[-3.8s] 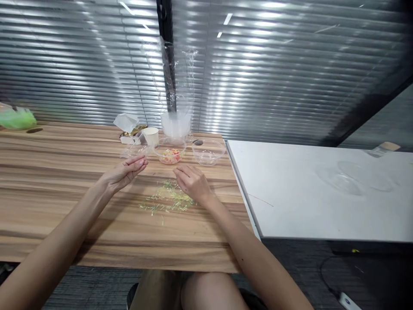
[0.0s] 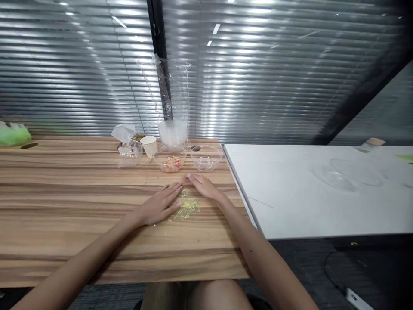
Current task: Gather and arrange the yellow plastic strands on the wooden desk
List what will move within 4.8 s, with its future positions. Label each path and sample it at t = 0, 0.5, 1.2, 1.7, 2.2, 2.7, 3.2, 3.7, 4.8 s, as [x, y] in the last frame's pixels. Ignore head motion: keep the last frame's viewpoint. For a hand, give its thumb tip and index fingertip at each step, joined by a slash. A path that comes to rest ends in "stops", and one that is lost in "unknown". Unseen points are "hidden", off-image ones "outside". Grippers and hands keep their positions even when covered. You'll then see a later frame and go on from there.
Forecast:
pile of yellow plastic strands: [185, 208] [181, 204] [184, 204] [182, 201] [174, 209] [167, 211] [162, 217] [165, 219] [185, 217]
left hand: [180, 205]/[185, 188] [185, 225]/[194, 199] [191, 217]/[193, 215] [193, 213]/[194, 215] [154, 174]/[154, 176] [158, 176]/[160, 178] [155, 176]/[157, 178] [173, 199]/[181, 187] [169, 248]/[179, 217]
right hand: [188, 175]/[182, 179] [184, 217]/[179, 183] [185, 201]/[179, 184] [184, 200]/[177, 185] [181, 200]/[177, 184] [169, 204]/[174, 184] [147, 228]/[152, 200] [174, 219]/[172, 196] [202, 253]/[192, 223]

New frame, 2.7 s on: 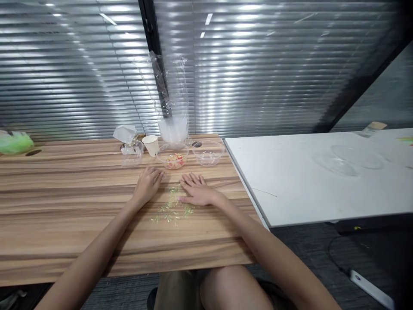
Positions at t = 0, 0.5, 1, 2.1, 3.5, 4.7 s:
pile of yellow plastic strands: [174, 206] [171, 212] [174, 213] [192, 210] [201, 206] [192, 209]
left hand: [163, 174]/[165, 176] [160, 174]/[161, 176] [179, 194]/[186, 183] [179, 240]/[186, 211] [199, 218]/[196, 187] [193, 225]/[198, 192]
right hand: [176, 200]/[179, 180] [157, 223]/[159, 197] [182, 213]/[178, 192] [211, 242]/[199, 216] [220, 234]/[208, 210] unknown

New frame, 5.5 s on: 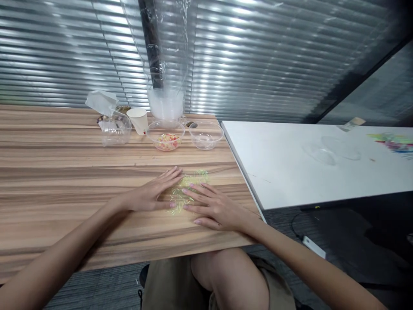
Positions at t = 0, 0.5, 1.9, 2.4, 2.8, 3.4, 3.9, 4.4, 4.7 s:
left hand: [175, 205]/[186, 175] [176, 211]/[186, 172] [173, 216]/[184, 172] [165, 227]/[175, 211] [165, 231]/[176, 209] [168, 241]/[183, 219] [173, 240]/[184, 214] [171, 242]/[188, 221] [162, 234]/[166, 205]
right hand: [196, 224]/[185, 209] [191, 224]/[180, 203] [189, 227]/[177, 213] [190, 227]/[178, 204] [195, 233]/[184, 218] [193, 234]/[184, 219] [209, 237]/[198, 225] [195, 243]/[183, 219] [189, 242]/[182, 215]

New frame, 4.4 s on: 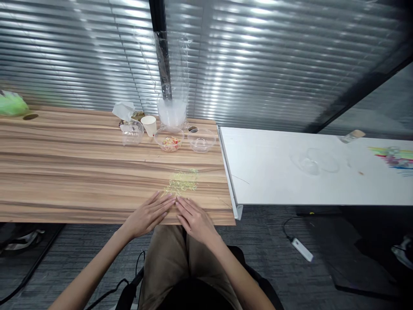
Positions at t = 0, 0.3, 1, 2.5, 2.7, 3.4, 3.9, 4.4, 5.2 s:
left hand: [165, 215]/[176, 202] [160, 209]/[164, 191] [161, 210]/[166, 196] [175, 210]/[179, 194] [174, 208]/[176, 190] [172, 206]/[170, 186] [173, 207]/[175, 190] [173, 207]/[177, 193] [172, 213]/[183, 202]
right hand: [180, 217]/[174, 201] [176, 216]/[173, 199] [176, 219]/[172, 203] [185, 208]/[180, 197] [186, 202]/[180, 195] [182, 204]/[177, 193] stops

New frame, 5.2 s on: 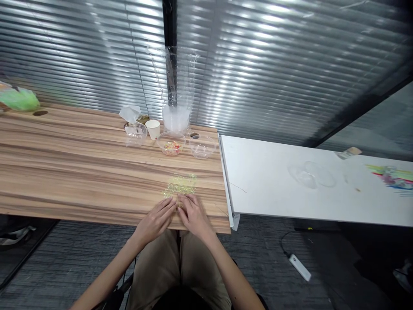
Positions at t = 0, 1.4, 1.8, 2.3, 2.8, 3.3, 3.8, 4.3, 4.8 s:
small clump of yellow plastic strands: hidden [175, 205] [174, 207] hidden hidden hidden [141, 194] stops
left hand: [168, 216]/[180, 206] [167, 210]/[173, 198] [166, 210]/[174, 201] [158, 206]/[164, 197] [124, 194]/[129, 188] [148, 205]/[154, 190] [159, 203]/[163, 187] stops
right hand: [180, 209]/[175, 197] [184, 210]/[178, 209] [176, 223]/[174, 209] [156, 228]/[157, 205] [124, 216]/[135, 193] [160, 211]/[155, 198] [168, 209]/[162, 205] [168, 208]/[163, 204] [164, 208]/[162, 197]

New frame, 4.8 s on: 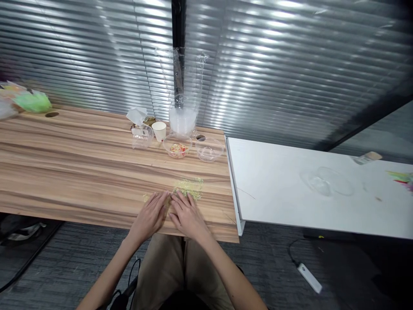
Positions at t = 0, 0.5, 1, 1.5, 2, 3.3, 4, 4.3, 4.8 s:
left hand: [166, 208]/[170, 192] [165, 208]/[170, 192] [164, 208]/[166, 191] [169, 211]/[173, 195] [157, 213]/[154, 193] [148, 210]/[140, 186] [160, 205]/[156, 186] [182, 207]/[180, 186] [180, 208]/[181, 189]
right hand: [170, 214]/[168, 201] [171, 211]/[170, 200] [167, 212]/[165, 200] [178, 205]/[173, 197] [178, 204]/[172, 196] [177, 204]/[171, 200] [182, 201]/[177, 194] [189, 197]/[183, 192] [185, 202]/[182, 189]

